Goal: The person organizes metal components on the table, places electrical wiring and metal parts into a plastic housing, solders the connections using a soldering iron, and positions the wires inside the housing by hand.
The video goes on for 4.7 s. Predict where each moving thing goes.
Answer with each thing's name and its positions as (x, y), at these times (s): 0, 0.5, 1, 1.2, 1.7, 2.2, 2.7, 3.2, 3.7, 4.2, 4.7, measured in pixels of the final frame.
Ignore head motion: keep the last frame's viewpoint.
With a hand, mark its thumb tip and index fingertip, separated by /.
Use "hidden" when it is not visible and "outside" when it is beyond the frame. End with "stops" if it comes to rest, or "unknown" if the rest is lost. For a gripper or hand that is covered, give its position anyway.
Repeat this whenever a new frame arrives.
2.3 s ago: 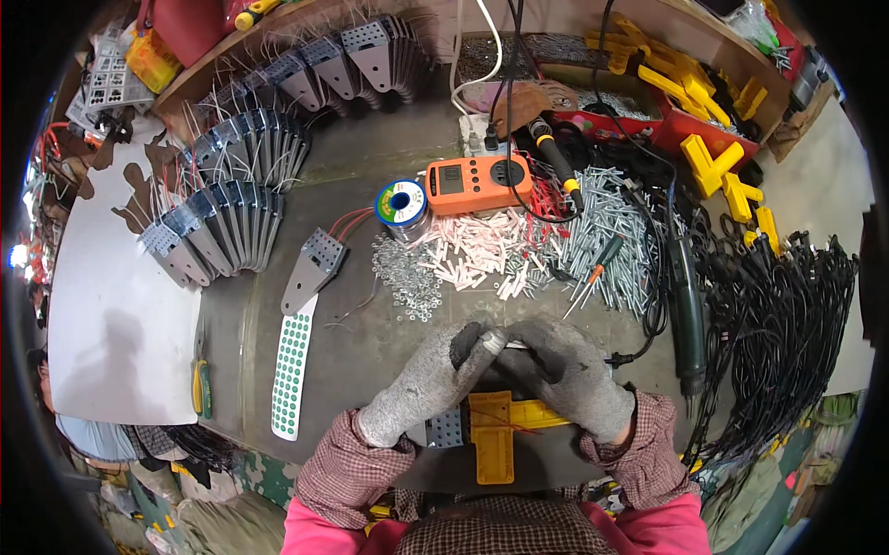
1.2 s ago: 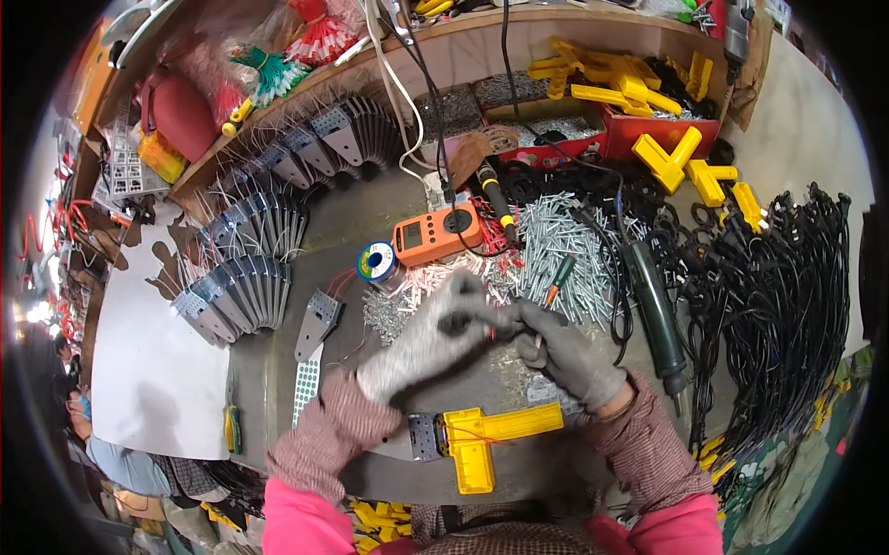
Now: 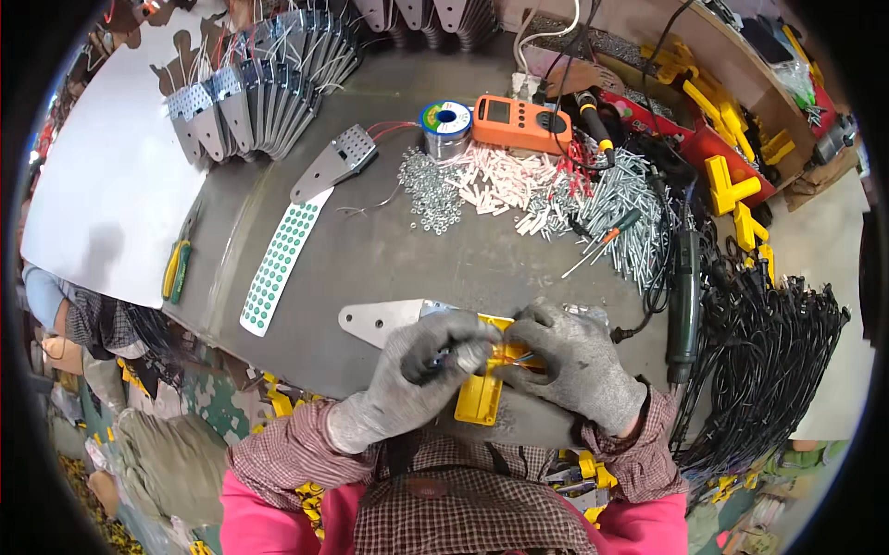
yellow plastic housing with metal heating plate: (489, 358) (500, 345) (508, 349) (505, 346) (490, 359) stops
black power cord: (622, 334) (622, 334) (622, 334) (622, 334) (647, 335) (643, 323) (647, 320) (643, 317) (642, 319) (640, 321) (643, 337)
red lead wire with small indicator light: (514, 361) (521, 347) (522, 349) (526, 342) (536, 326) (532, 314) (537, 309) (532, 319) (529, 324) hidden hidden
left hand: (480, 343)/(487, 327) (486, 394)/(488, 369) (483, 400)/(495, 373) (485, 399)/(494, 373) (515, 337)/(527, 308) (524, 320)/(514, 256) (527, 321)/(524, 280) (523, 323)/(521, 307) (526, 337)/(522, 298) (517, 349)/(536, 281) (521, 341)/(566, 277)
right hand: (524, 350)/(529, 335) (523, 351)/(522, 333) (522, 367)/(520, 348) (530, 340)/(537, 331) (550, 307)/(546, 321) (551, 294)/(544, 286) (544, 302)/(540, 296) (539, 322)/(541, 309) (538, 322)/(538, 321) (539, 341)/(539, 335) (543, 345)/(548, 317)

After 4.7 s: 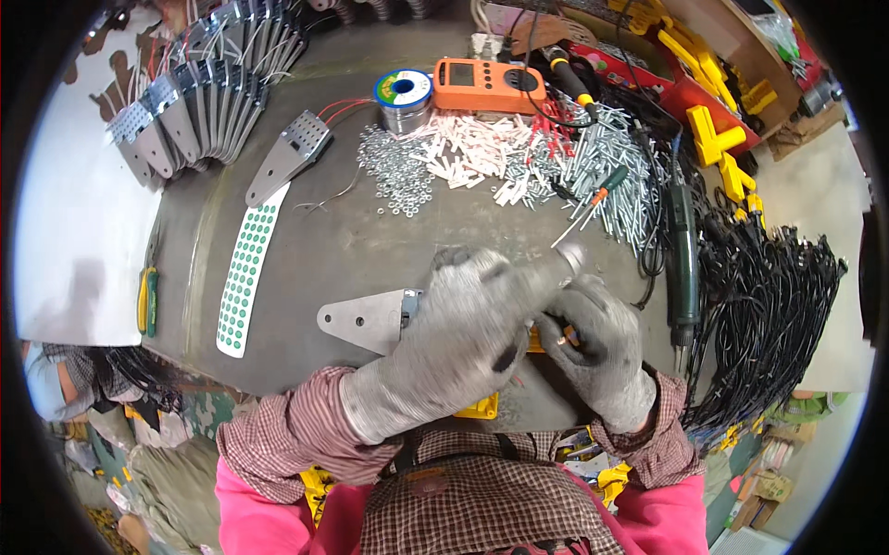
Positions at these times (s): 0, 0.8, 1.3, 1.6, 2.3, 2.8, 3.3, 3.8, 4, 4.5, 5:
yellow plastic housing with metal heating plate: (483, 407) (483, 407) (483, 407) (483, 407) (483, 407) (483, 407) (495, 337) (496, 381) stops
red lead wire with small indicator light: hidden (529, 307) (532, 308) (541, 310) (500, 277) (512, 288) (519, 322) (509, 295) (518, 302) (541, 321) (548, 311)
left hand: (514, 325)/(557, 250) (506, 318)/(523, 234) (508, 314)/(532, 237) (511, 322)/(557, 254) (452, 293)/(455, 239) (429, 369)/(476, 343) (451, 404)/(474, 387) (507, 352)/(515, 333) (517, 342)/(522, 328) (525, 333)/(520, 311) (535, 325)/(531, 294)
right hand: (538, 325)/(541, 294) (541, 322)/(536, 297) (541, 322)/(542, 293) (531, 326)/(526, 299) (524, 279)/(532, 288) (529, 292)/(532, 297) (515, 332)/(511, 323) (552, 359)/(553, 307) (546, 351)/(549, 313) (554, 300)/(543, 291) (555, 311)/(552, 299)

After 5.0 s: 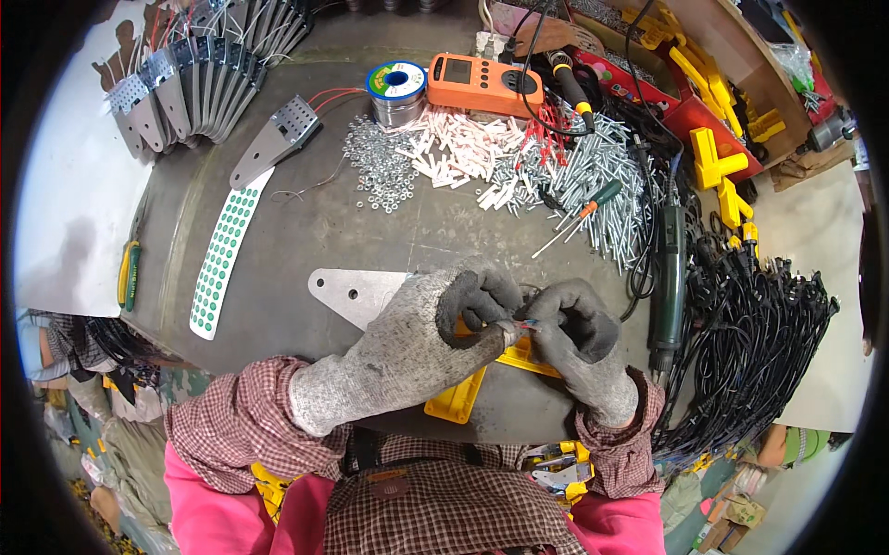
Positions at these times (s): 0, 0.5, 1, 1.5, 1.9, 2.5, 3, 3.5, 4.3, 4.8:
black and yellow soldering iron: (574, 87) (574, 87) (574, 87) (574, 87) (574, 87) (574, 87) (574, 87) (570, 97) (618, 203) (618, 202)
black power cord: (628, 314) (628, 311) (621, 317) (625, 317) (626, 315) (622, 324) (613, 320) (600, 324) stops
strand of solder wire: (318, 185) (318, 185) (318, 185) (318, 185) (318, 185) (318, 185) (318, 185) (361, 195) (438, 217) (437, 215)
red lead wire with small indicator light: (524, 325) (519, 330) (500, 332) (501, 314) (503, 300) (510, 288) (508, 281) (494, 323) stops
left hand: (510, 336)/(510, 304) (509, 337)/(505, 321) (500, 350)/(513, 312) (500, 347)/(523, 305) (492, 348)/(541, 300) (482, 330)/(512, 300) (472, 324)/(508, 287) (403, 245)/(432, 228) (479, 299)/(499, 299) (486, 320)/(506, 310)
right hand: (534, 324)/(532, 311) (525, 342)/(528, 326) (521, 325)/(521, 319) (519, 332)/(526, 325) (518, 338)/(520, 314) (513, 333)/(513, 306) (516, 318)/(521, 300) (578, 125)/(569, 86) (641, 157)/(614, 169) (643, 156)/(620, 166)

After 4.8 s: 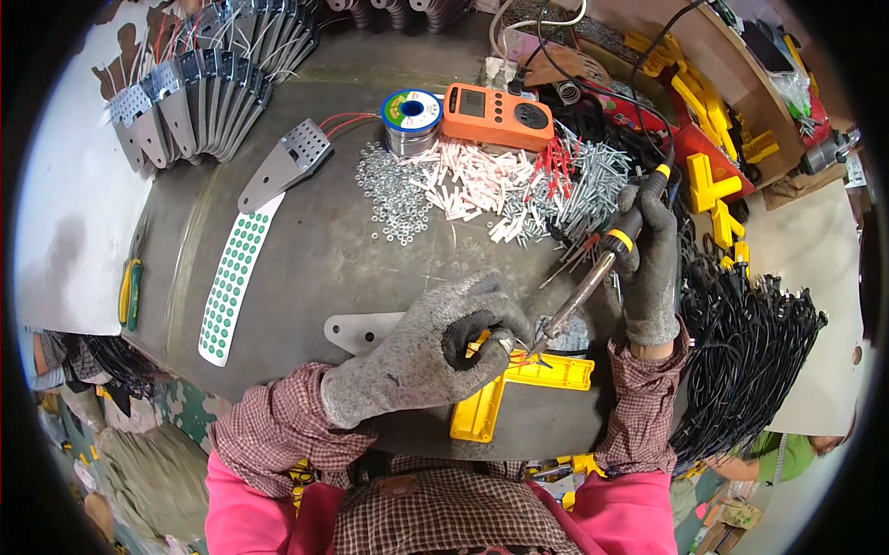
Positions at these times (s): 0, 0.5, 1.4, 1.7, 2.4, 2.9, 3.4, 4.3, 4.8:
black and yellow soldering iron: (621, 237) (655, 237) (643, 253) (642, 256) (675, 249) (642, 160) (606, 121) (577, 122) (577, 122)
strand of solder wire: (453, 250) (438, 262) (410, 284) (416, 287) hidden hidden hidden hidden (330, 215)
left hand: (502, 351)/(521, 342) (586, 142)/(573, 132) (488, 376)/(518, 341) (493, 371)/(520, 337) (433, 373)/(466, 309) (564, 377)/(550, 334) (550, 345)/(545, 329) (509, 345)/(510, 298) (488, 364)/(493, 331)
right hand: (646, 193)/(623, 202) (685, 197)/(664, 198) (681, 202)/(653, 211) (683, 206)/(656, 209) (721, 205)/(694, 202) (625, 154)/(633, 136) (584, 118)/(596, 100) (552, 368)/(550, 344) (572, 351)/(561, 347)

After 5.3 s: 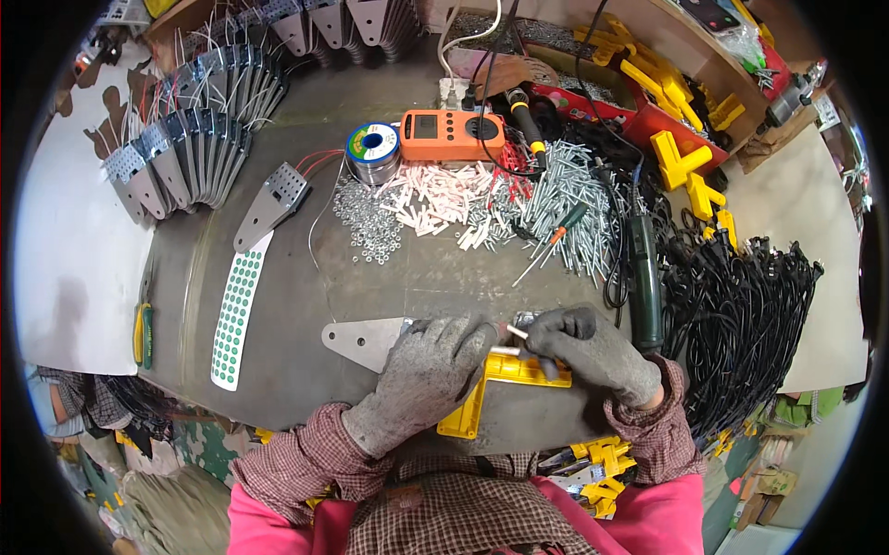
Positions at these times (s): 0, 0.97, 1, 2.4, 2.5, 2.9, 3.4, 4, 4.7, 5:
yellow plastic housing with metal heating plate: (486, 369) (479, 365) (477, 365) (459, 331) (453, 335) (459, 336) (463, 335) (441, 335) (444, 338) (456, 353)
green and orange screwdriver: (560, 233) (560, 233) (560, 233) (569, 288) (587, 283) (536, 322) (535, 317) (512, 311) (528, 209) (528, 209)
black power cord: (617, 316) (617, 316) (617, 316) (617, 316) (617, 316) (617, 316) (617, 316) (617, 316) (617, 316) (555, 322)
red lead wire with small indicator light: (500, 333) hidden hidden (455, 297) (455, 297) (455, 297) (455, 297) (455, 297) (455, 297) hidden
white insulating sleeve: (517, 332) (491, 309) (487, 309) (468, 281) (468, 281) (468, 281) (468, 281) (468, 281) (468, 281) hidden
left hand: (479, 369)/(492, 329) (452, 398)/(470, 370) (449, 400)/(464, 374) (453, 389)/(451, 358) (452, 392)/(451, 360) (451, 392)/(457, 363) (456, 391)/(461, 363) (435, 370)/(440, 341) (447, 400)/(455, 347) (492, 350)/(475, 305)
right hand: (535, 334)/(526, 351) (499, 313)/(498, 302) (492, 316)/(491, 305) (568, 310)/(561, 293) (562, 287)/(574, 264) (477, 318)/(505, 303) (466, 319)/(500, 304) (466, 336)/(469, 319) (582, 327)/(590, 291) (574, 342)/(570, 308)

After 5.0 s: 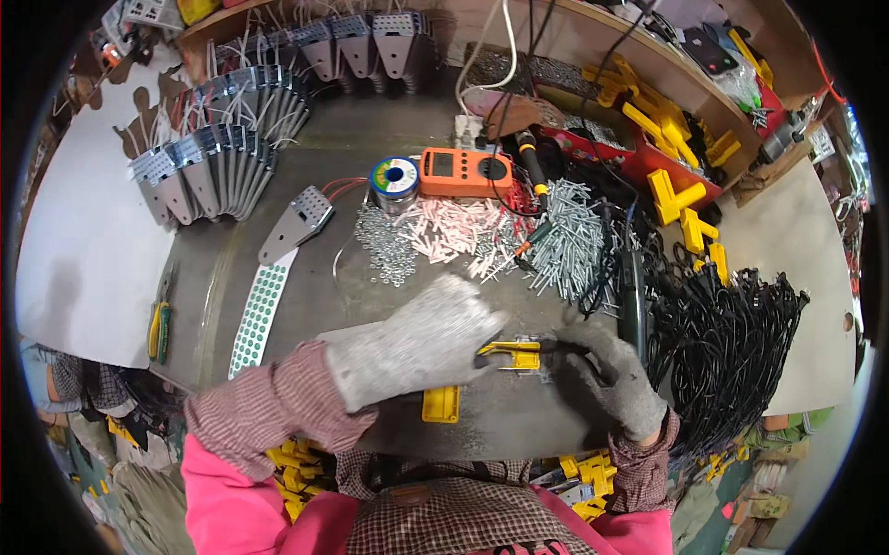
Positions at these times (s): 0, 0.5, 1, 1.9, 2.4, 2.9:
yellow plastic housing with metal heating plate: (465, 368) (452, 353) (454, 351) (451, 350) hidden hidden
black power cord: (553, 345) (534, 360) (571, 340) (577, 329) hidden hidden
left hand: (497, 367)/(485, 327) (438, 395)/(470, 370) (447, 398)/(469, 370) (450, 426)/(455, 389) (448, 417)/(457, 391) (428, 386)/(448, 374)
right hand: (569, 363)/(567, 334) (556, 365)/(551, 350) (495, 369)/(481, 347) (485, 367)/(462, 346) (748, 65)/(750, 76) (732, 61)/(727, 70)

